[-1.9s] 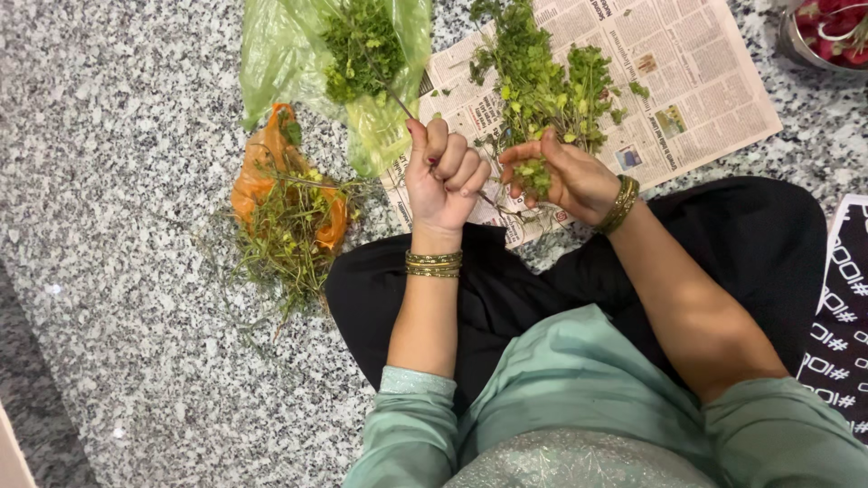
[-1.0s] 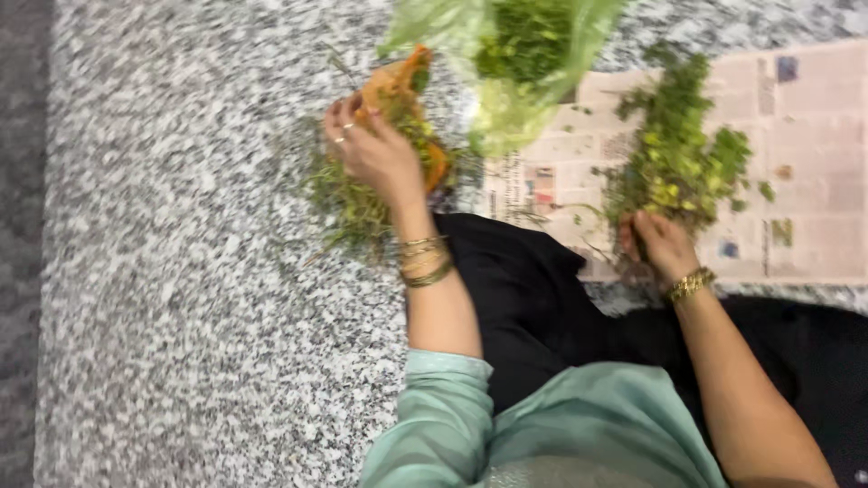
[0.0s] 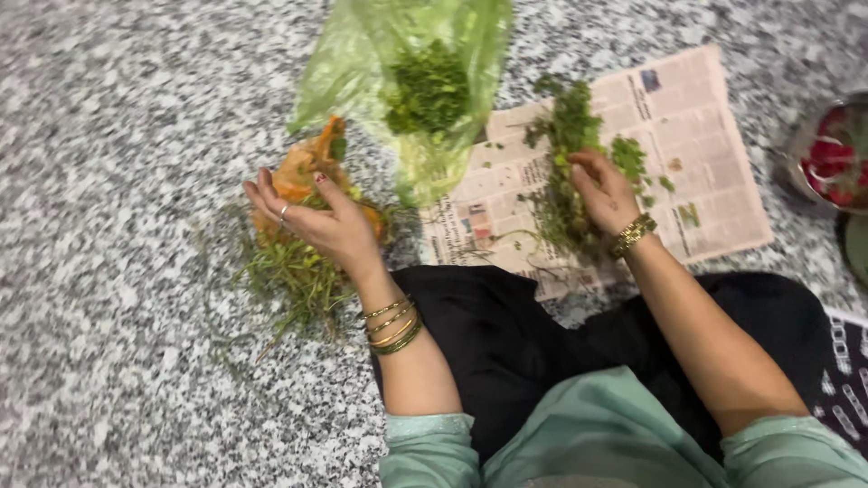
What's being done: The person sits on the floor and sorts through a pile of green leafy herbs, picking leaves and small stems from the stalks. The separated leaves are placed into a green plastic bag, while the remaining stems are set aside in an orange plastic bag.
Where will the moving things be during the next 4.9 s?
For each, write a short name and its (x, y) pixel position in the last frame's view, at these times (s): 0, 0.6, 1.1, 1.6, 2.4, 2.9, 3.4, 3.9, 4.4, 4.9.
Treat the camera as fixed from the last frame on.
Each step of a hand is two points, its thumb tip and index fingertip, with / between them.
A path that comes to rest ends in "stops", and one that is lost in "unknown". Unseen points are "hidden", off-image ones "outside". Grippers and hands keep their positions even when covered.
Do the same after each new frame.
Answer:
coriander sprig: hidden hidden hidden hidden hidden hidden (570, 180) (588, 169) (596, 164) (584, 170)
left hand: (320, 171)/(262, 170) (581, 189)/(566, 147) (557, 235)/(564, 202) (569, 234)/(565, 202) (573, 226)/(562, 196) (572, 224)/(567, 194) (565, 225)/(558, 206) (586, 177)/(579, 172) (594, 165)/(589, 160) (583, 163)/(577, 160)
right hand: (575, 169)/(571, 157) (602, 203)/(598, 192) (583, 214)/(583, 190) (579, 208)/(580, 183) (577, 195)/(577, 175) (589, 179)/(588, 167) (594, 170)/(597, 162) (594, 163)/(601, 158) (603, 167)/(607, 154) (585, 189)/(591, 162)

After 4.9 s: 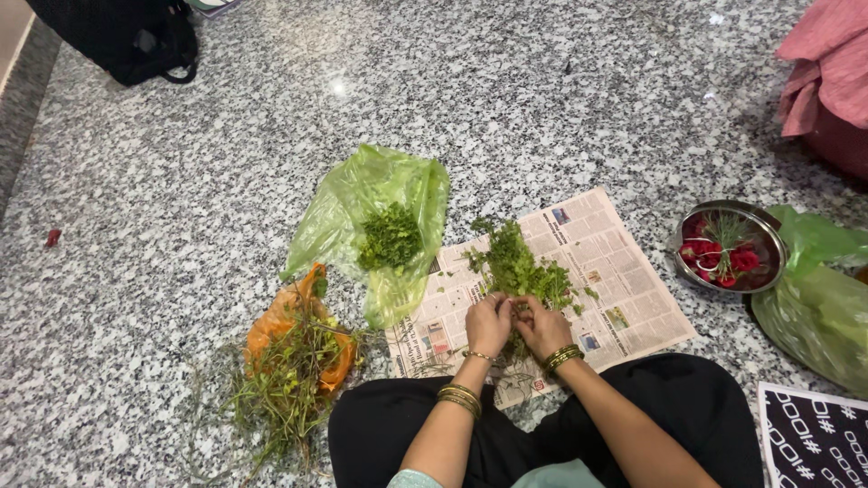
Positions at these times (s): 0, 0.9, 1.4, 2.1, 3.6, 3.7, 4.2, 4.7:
coriander sprig: (513, 306) (482, 284) (483, 304) (512, 326) (411, 327) (366, 328) (291, 349) (289, 349)
left hand: (508, 300)/(505, 299) (474, 284)/(479, 280) (477, 289)/(489, 294) (502, 314)/(506, 326) (399, 300)/(411, 302) (341, 305)/(353, 303) (255, 355)/(261, 358) (256, 352)/(265, 345)
right hand: (517, 323)/(518, 301) (513, 340)/(512, 304) (508, 341)/(510, 321) (526, 310)/(524, 297) (536, 318)/(533, 316) (530, 327)/(529, 323) (505, 325)/(500, 323) (498, 234)/(497, 218)

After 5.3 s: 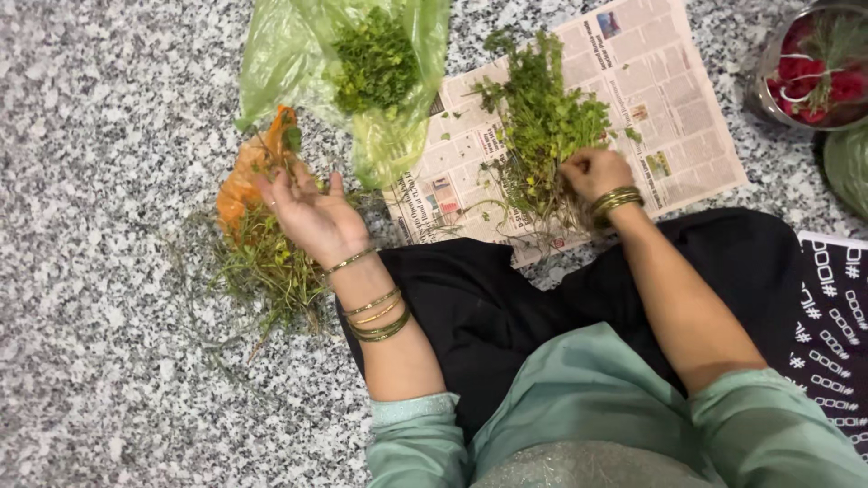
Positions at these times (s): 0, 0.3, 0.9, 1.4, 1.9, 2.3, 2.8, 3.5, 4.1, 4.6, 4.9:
coriander sprig: hidden hidden (538, 164) (531, 152) (527, 146) (528, 125) (533, 129) (529, 128) (555, 144) (555, 150) (567, 155)
left hand: (278, 179)/(252, 170) (396, 132)/(379, 113) (533, 164)/(530, 157) (526, 150)/(518, 150) (524, 141)/(518, 140) (527, 119)/(530, 117) (524, 121)/(526, 118) (523, 125)/(523, 124) (548, 146)/(555, 147) (548, 152)/(554, 163) (558, 158)/(561, 176)
right hand: (563, 168)/(570, 171) (547, 170)/(556, 169) (544, 165)/(552, 158) (532, 172)/(541, 156) (531, 173)/(534, 164) (527, 171)/(532, 167) (559, 150)/(558, 129) (577, 142)/(571, 129) (566, 143)/(564, 123) (564, 138)/(557, 148) (590, 124)/(582, 123)

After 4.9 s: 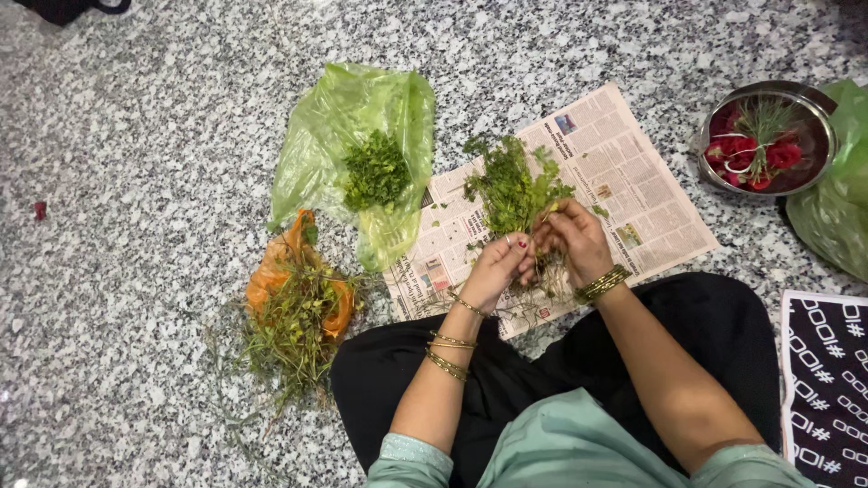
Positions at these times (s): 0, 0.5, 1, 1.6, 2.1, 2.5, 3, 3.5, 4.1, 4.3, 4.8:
coriander sprig: (534, 240) (544, 243) (540, 229) (530, 223) (526, 220) (531, 224) (528, 229) (526, 223) (528, 217) (529, 221) (528, 225)
small handful of coriander leaves: hidden (568, 188) (574, 192) (551, 206) (552, 214) hidden hidden hidden (554, 209) (564, 207) (551, 211)
left hand: (526, 242)/(530, 258) (537, 250)/(537, 270) (532, 237)/(539, 250) (526, 225)/(527, 231) (522, 225)/(521, 226) (526, 226)/(527, 227) (524, 227)/(532, 230) (517, 226)/(528, 216) (519, 230)/(529, 210) (517, 234)/(528, 221) (527, 226)/(524, 230)
right hand: (552, 214)/(545, 213) (569, 206)/(553, 183) (562, 203)/(559, 191) (538, 218)/(535, 206) (534, 221)/(531, 217) (538, 214)/(536, 227) (541, 214)/(535, 222) (554, 221)/(547, 212) (534, 219)/(529, 198) (542, 206)/(539, 200) (535, 216)/(531, 218)

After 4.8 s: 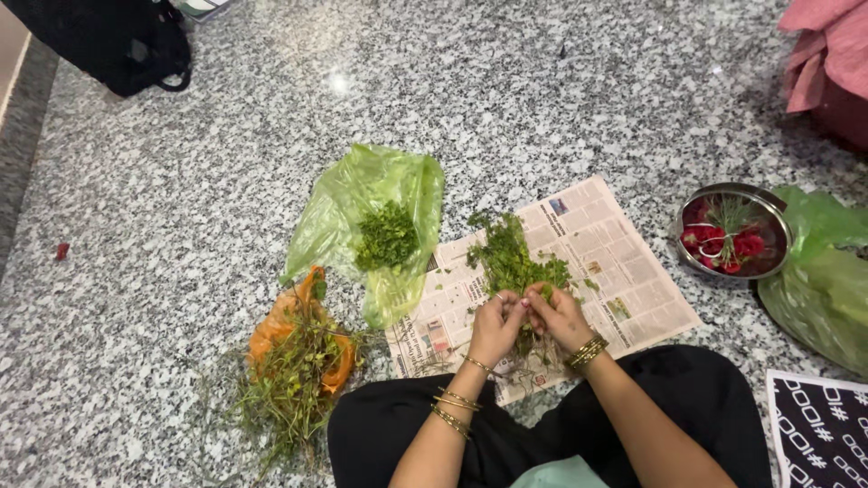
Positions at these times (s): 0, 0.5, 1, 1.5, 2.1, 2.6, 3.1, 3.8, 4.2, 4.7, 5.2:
coriander sprig: (523, 302) (525, 301) (508, 300) (509, 300) (492, 302) (354, 289) (282, 292) (299, 299) hidden hidden hidden
small handful of coriander leaves: (545, 291) (546, 300) (539, 301) (526, 307) (527, 312) (534, 328) (481, 253) hidden hidden hidden hidden
left hand: (523, 303)/(520, 307) (523, 298)/(526, 306) (502, 288)/(507, 298) (506, 290)/(509, 305) (490, 279)/(499, 292) (350, 279)/(344, 273) (276, 299)/(269, 294) (300, 300)/(286, 286) (378, 274)/(355, 256) (517, 312)/(504, 280) (511, 322)/(504, 300)
right hand: (530, 294)/(526, 297) (535, 294)/(532, 298) (521, 307)/(518, 305) (519, 314)/(516, 317) (513, 317)/(510, 321) (522, 334)/(520, 334) (467, 257)/(463, 256) (525, 221)/(518, 223) (580, 265)/(572, 265) (569, 292)/(567, 288) (538, 317)/(540, 315)

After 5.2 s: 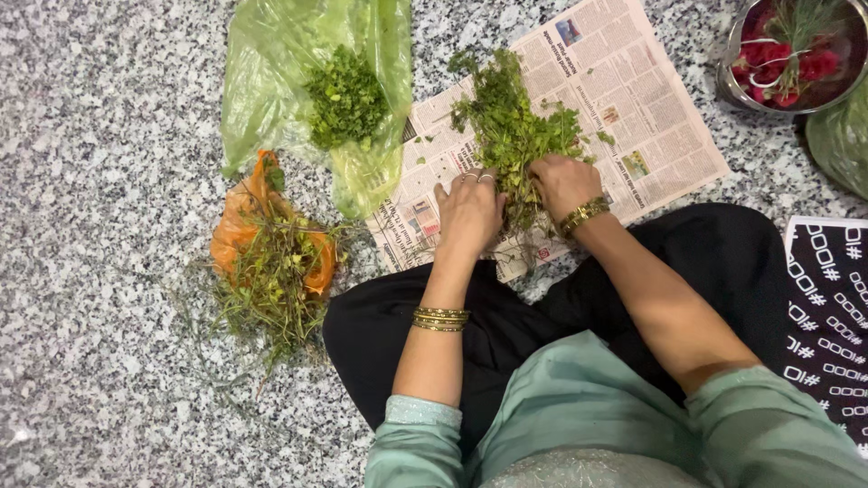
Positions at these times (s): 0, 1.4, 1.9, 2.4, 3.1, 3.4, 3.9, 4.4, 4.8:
coriander sprig: hidden (490, 168) (501, 168) (503, 168) (515, 168) (516, 170) (524, 169) (520, 174) (522, 178)
left hand: (502, 195)/(491, 168) (478, 162)/(492, 154) (494, 167)/(492, 159) (497, 167)/(507, 167) (512, 173)/(512, 175) (510, 172)/(515, 186) (518, 181)/(524, 190) (522, 179)/(524, 189) (520, 181)/(526, 197)
right hand: (533, 180)/(536, 177) (494, 210)/(490, 183) (511, 182)/(518, 163) (527, 176)/(523, 171) (533, 164)/(522, 165) (529, 169)/(526, 175) (551, 152)/(540, 146) (528, 172)/(528, 170) (533, 166)/(530, 172)

